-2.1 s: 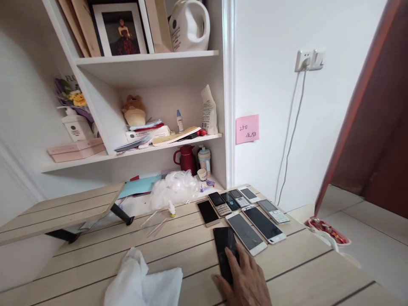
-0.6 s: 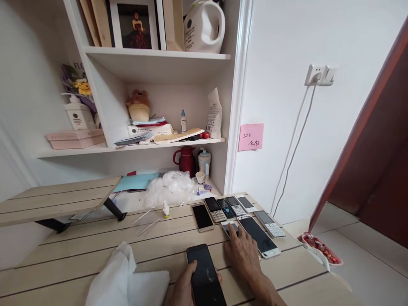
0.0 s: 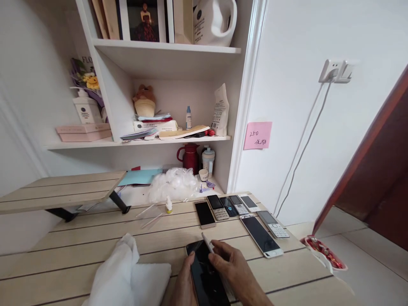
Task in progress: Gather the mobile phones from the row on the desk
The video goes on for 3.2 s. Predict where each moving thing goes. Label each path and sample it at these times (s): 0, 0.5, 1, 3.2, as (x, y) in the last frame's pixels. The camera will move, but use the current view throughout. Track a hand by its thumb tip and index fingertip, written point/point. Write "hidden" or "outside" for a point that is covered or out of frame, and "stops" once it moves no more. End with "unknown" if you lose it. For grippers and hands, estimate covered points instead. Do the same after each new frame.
large black smartphone: (205, 275) (197, 263) (203, 247) hidden
white smartphone with gold back: (210, 245) (203, 246) (200, 274) hidden
large white smartphone: (260, 234) (260, 234) (260, 234) (212, 272)
left hand: (197, 251)/(203, 247) (200, 256)/(207, 253) (200, 256)/(208, 254) unknown
right hand: (211, 251)/(208, 244) (212, 260)/(202, 253) (221, 260)/(211, 246) (210, 263)/(207, 256)

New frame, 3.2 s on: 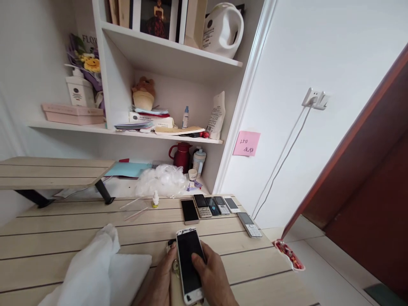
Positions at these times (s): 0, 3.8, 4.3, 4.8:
large white smartphone: (191, 263) (94, 234) (87, 236) (79, 238)
gold smartphone with black screen: (189, 211) (189, 211) (188, 210) (168, 223)
right hand: (191, 254)/(188, 248) (192, 233)/(189, 223) (186, 222)/(190, 211) (177, 231)/(182, 223)

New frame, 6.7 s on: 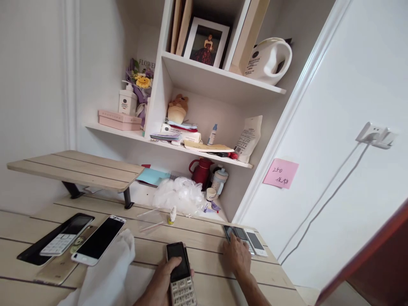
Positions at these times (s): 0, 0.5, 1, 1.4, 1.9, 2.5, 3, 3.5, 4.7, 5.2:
gold keypad phone: (180, 274) (182, 277) (175, 280) (184, 289) (185, 292) hidden hidden hidden hidden hidden
small black phone with blue emblem: (229, 235) (224, 236) (186, 268) (180, 274) (182, 275) hidden hidden hidden hidden hidden
gray keypad phone: (243, 238) (243, 238) (243, 238) (242, 236) (227, 245) (179, 276) (179, 276) (183, 282) hidden hidden
small white smartphone: (256, 242) (256, 242) (256, 242) (256, 242) (256, 242) (256, 242) (254, 240) (204, 252) outside outside
right hand: (230, 244)/(229, 238) (222, 246)/(225, 239) (184, 286)/(188, 260) (232, 245)/(233, 238) (227, 252)/(231, 244) (175, 305)/(182, 275) (253, 242)/(259, 238) (212, 262)/(211, 256) outside/(60, 283) outside

